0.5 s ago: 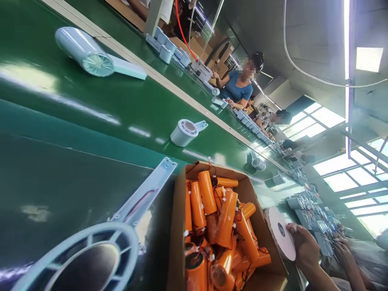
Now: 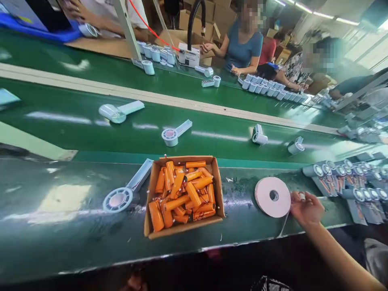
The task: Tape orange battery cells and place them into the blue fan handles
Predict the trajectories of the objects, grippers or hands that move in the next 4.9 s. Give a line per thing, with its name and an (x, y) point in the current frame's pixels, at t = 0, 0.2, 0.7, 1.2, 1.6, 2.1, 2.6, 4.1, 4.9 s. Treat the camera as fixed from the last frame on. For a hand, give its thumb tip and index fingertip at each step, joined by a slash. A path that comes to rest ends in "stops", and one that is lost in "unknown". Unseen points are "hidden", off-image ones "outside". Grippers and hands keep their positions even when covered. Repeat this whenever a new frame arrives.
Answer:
white tape roll: (273, 196) (273, 196) (273, 196) (265, 199) (266, 199) (266, 199) (266, 199) (167, 238) (215, 238)
light blue fan shell: (259, 136) (259, 136) (259, 136) (259, 136) (259, 136) (236, 136) (64, 188) (52, 197) (52, 197)
light blue fan shell: (296, 145) (296, 145) (296, 145) (296, 145) (299, 139) (274, 133) (105, 160) (104, 174) (104, 174)
right hand: (304, 188)/(302, 198) (301, 184)/(295, 186) (310, 196)/(306, 211) (316, 168)/(315, 161) (304, 141)/(301, 145) (284, 147)/(279, 134) (60, 206)/(74, 186) (199, 185)/(187, 186) (246, 214)/(246, 208)

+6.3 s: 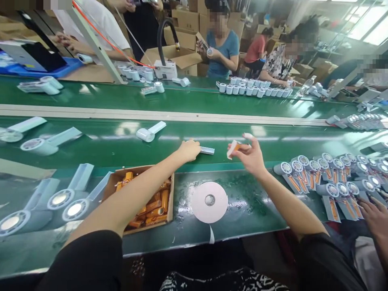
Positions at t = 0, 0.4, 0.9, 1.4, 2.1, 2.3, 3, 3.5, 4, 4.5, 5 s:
white tape roll: (210, 201) (210, 201) (210, 201) (210, 201) (212, 201) (209, 198) (63, 248) (109, 237) (161, 240) (172, 249) (163, 238)
light blue fan shell: (202, 150) (204, 150) (209, 152) (211, 151) (210, 163) stops
orange battery cell: (239, 148) (207, 140) (207, 149) (214, 150) (219, 168) stops
orange battery cell: hidden hidden hidden hidden hidden hidden (153, 177) (162, 192) (176, 211) (185, 217) (196, 217)
left hand: (196, 155)/(197, 154) (199, 152)/(200, 152) (207, 155)/(207, 152) (210, 145)/(210, 147) (212, 206)/(216, 191) (200, 225)/(208, 207) (93, 267)/(54, 257) (120, 261)/(110, 250) (153, 269)/(161, 251) (152, 278)/(170, 258) (132, 272)/(169, 248)
right hand: (230, 152)/(238, 142) (210, 146)/(212, 142) (216, 152)/(216, 149) (219, 153)/(218, 151) (226, 152)/(224, 147) (229, 162)/(226, 157) (148, 195)/(157, 190) (159, 198)/(161, 177) (192, 233)/(180, 250) (198, 232)/(191, 242) (195, 232)/(186, 217)

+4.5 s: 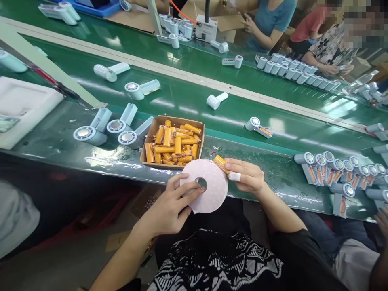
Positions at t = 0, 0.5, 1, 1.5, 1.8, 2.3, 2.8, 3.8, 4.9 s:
white tape roll: (204, 185) (200, 174) (221, 171) (236, 165) (236, 165) (236, 165) (236, 165) (236, 165) (204, 182)
light blue fan shell: (216, 100) (216, 100) (216, 100) (216, 100) (243, 99) (250, 118) (252, 122) (252, 125) (267, 122)
orange battery cell: (221, 164) (235, 172) (266, 163) (308, 165) (307, 168) (286, 115) (275, 113) (260, 126) (274, 128)
left hand: (187, 200)/(203, 191) (175, 190)/(203, 183) (215, 185)/(228, 175) (239, 151)/(238, 147) (233, 106)/(232, 105) (234, 125)/(235, 123) (239, 127)/(240, 128) (251, 121)/(250, 122) (209, 192)/(205, 183)
right hand: (229, 178)/(225, 182) (228, 177)/(220, 166) (254, 164)/(256, 156) (293, 169)/(307, 165) (295, 172)/(309, 169) (266, 129)/(271, 120) (261, 123)/(261, 117) (252, 132)/(248, 128) (205, 140)/(203, 132)

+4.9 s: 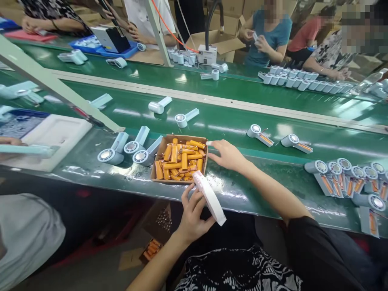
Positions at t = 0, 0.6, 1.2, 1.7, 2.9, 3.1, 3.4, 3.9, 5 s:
white tape roll: (209, 197) (205, 190) (198, 192) (208, 190) (237, 176) stops
light blue fan shell: (186, 118) (186, 118) (186, 118) (186, 118) (186, 118) (186, 118) (213, 118) (223, 125) (230, 127)
orange battery cell: hidden (191, 145) (215, 147) (236, 182) (295, 160) (289, 169) (293, 161) (236, 119) (232, 129)
left hand: (215, 208)/(210, 198) (206, 203)/(205, 193) (197, 205)/(200, 198) (205, 203)/(212, 195) (239, 197)/(241, 182) (232, 145)/(227, 142) (215, 127)/(212, 122) (218, 128)/(218, 129) (228, 123)/(224, 121)
right hand: (209, 155)/(207, 146) (201, 150)/(195, 145) (211, 153)/(211, 146) (233, 191)/(232, 178) (294, 163)/(308, 154) (282, 172)/(296, 164) (284, 164)/(301, 156) (232, 125)/(233, 115) (228, 132)/(227, 132)

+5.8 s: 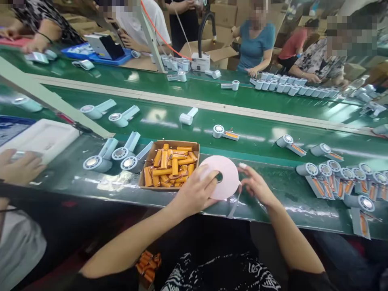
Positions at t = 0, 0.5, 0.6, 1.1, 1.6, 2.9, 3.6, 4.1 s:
white tape roll: (218, 177) (159, 178) (145, 178) (167, 182) (187, 181) (221, 188) (224, 180) (224, 180)
light blue fan shell: (188, 116) (188, 116) (188, 116) (188, 116) (188, 116) (188, 116) (213, 119) (215, 133)
orange battery cell: hidden hidden hidden (208, 152) (219, 172) (287, 150) (273, 177) (231, 127)

